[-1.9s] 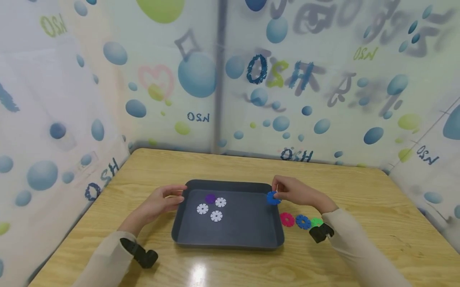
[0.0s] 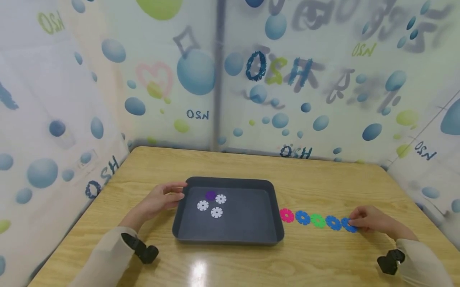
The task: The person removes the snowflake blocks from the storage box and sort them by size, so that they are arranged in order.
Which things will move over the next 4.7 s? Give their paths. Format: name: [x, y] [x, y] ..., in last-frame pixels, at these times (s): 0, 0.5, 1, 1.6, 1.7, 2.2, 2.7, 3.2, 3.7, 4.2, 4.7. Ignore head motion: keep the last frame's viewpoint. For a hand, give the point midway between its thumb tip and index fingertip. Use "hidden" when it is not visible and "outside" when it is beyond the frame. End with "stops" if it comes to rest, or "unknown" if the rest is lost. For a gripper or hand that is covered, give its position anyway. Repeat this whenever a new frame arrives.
white snowflake block: [221, 199] [221, 199] [221, 199] [221, 199] [221, 199] [221, 199] [221, 199] [220, 199] [221, 199] [227, 197] [246, 192]
right hand: [345, 222] [342, 211] [291, 202] [241, 202] [236, 201] [224, 198] [216, 196] [215, 199] [217, 199] [222, 195] [240, 191]

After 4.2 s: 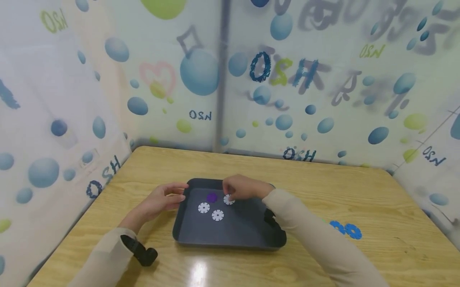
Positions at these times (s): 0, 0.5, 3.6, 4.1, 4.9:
white snowflake block: [229, 199] [248, 196] [368, 233] stops
right hand: [224, 197] [242, 194] [364, 230] [364, 224] [301, 206]

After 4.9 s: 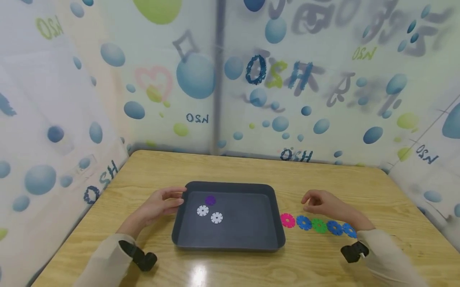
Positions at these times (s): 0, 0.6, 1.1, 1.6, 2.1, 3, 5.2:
white snowflake block: [217, 218] [217, 218] [217, 218] [217, 218] [216, 217] [232, 207] [378, 230]
right hand: [299, 207] [259, 206] [236, 207] [216, 215] [213, 216] [229, 206] [375, 230]

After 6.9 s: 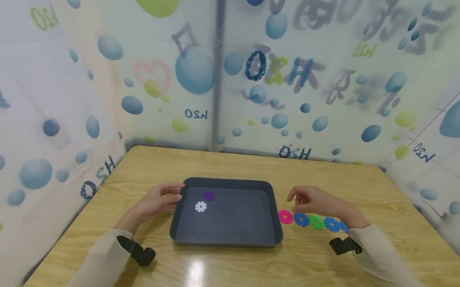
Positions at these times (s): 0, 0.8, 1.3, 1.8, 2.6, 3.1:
white snowflake block: [201, 206] [201, 206] [201, 206] [200, 207] [204, 205] [233, 190]
right hand: [287, 206] [228, 200] [205, 198] [196, 205] [199, 202] [229, 188]

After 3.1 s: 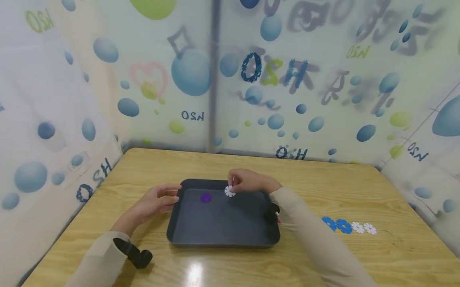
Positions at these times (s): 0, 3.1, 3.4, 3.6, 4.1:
white snowflake block: [230, 191] [383, 230] stops
right hand: [226, 189] [378, 226] [368, 216] [344, 206] [276, 198]

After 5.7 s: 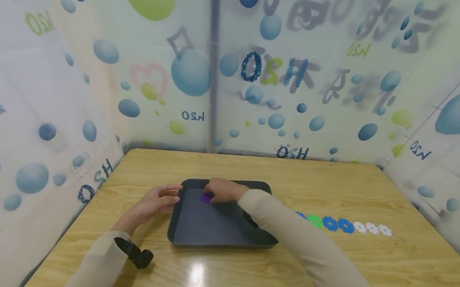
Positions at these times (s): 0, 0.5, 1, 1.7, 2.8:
small purple snowflake block: [206, 199] [206, 199] [206, 199] [206, 200] [257, 184]
right hand: [203, 198] [205, 199] [204, 199] [203, 200] [253, 183]

